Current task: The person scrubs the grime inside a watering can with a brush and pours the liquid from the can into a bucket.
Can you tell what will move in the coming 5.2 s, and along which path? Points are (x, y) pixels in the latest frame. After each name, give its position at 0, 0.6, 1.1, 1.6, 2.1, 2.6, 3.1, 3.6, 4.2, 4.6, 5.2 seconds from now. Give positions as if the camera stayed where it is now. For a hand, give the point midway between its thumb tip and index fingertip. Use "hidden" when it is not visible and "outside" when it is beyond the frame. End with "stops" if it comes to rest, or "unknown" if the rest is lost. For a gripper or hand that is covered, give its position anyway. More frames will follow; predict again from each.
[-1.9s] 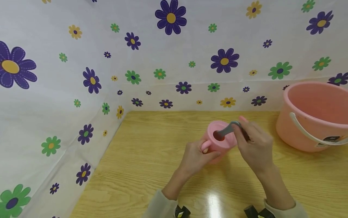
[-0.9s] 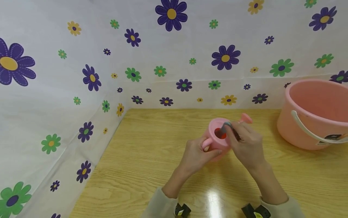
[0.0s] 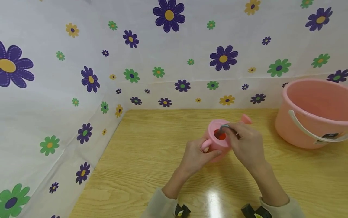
right hand: (215, 127) (217, 125) (222, 122) (221, 124) (216, 124) (215, 126) (220, 124) (222, 124) (216, 126) stops

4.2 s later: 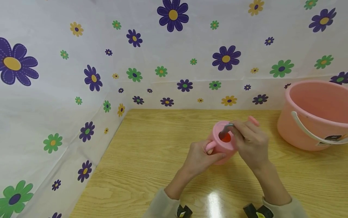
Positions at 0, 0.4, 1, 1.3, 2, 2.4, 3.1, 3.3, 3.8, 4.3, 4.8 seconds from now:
right hand: (220, 125) (217, 127) (219, 128) (217, 127) (220, 128) (218, 131) (221, 129) (225, 128) (231, 125) (228, 125) (220, 131)

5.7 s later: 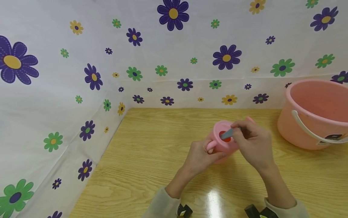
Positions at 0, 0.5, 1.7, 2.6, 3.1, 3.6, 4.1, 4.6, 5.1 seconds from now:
right hand: (224, 128) (230, 126) (220, 129) (217, 131) (226, 124) (230, 122) (220, 126) (218, 127) (223, 124)

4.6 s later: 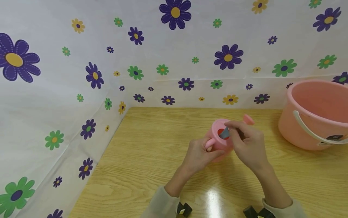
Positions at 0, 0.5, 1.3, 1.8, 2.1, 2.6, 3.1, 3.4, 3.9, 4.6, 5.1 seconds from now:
blue-grey brush: (225, 133) (229, 131) (236, 129) (229, 132) (226, 132) (226, 133) (230, 132) (235, 130) (231, 132) (228, 133) (233, 131)
right hand: (220, 126) (225, 123) (238, 117) (225, 122) (220, 124) (219, 126) (226, 124) (233, 119) (226, 122) (222, 125) (232, 119)

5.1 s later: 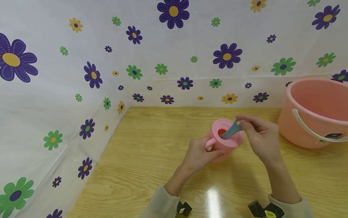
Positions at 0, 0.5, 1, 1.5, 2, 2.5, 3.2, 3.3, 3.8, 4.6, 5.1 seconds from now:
blue-grey brush: (232, 130) (235, 129) (229, 131) (225, 133) (226, 132) (230, 131) (228, 132) (227, 132) (223, 133) (230, 131) (226, 136)
right hand: (230, 119) (235, 116) (226, 121) (219, 126) (220, 127) (226, 123) (222, 125) (221, 126) (215, 129) (227, 123) (219, 129)

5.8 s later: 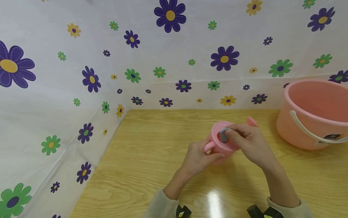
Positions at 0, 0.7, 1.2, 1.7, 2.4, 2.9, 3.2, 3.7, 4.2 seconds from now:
blue-grey brush: (224, 136) (231, 133) (227, 134) (229, 133) (225, 137) (227, 136) (230, 134) (227, 135) (226, 135)
right hand: (216, 131) (225, 124) (221, 129) (214, 135) (221, 135) (227, 129) (232, 127) (227, 129) (225, 130)

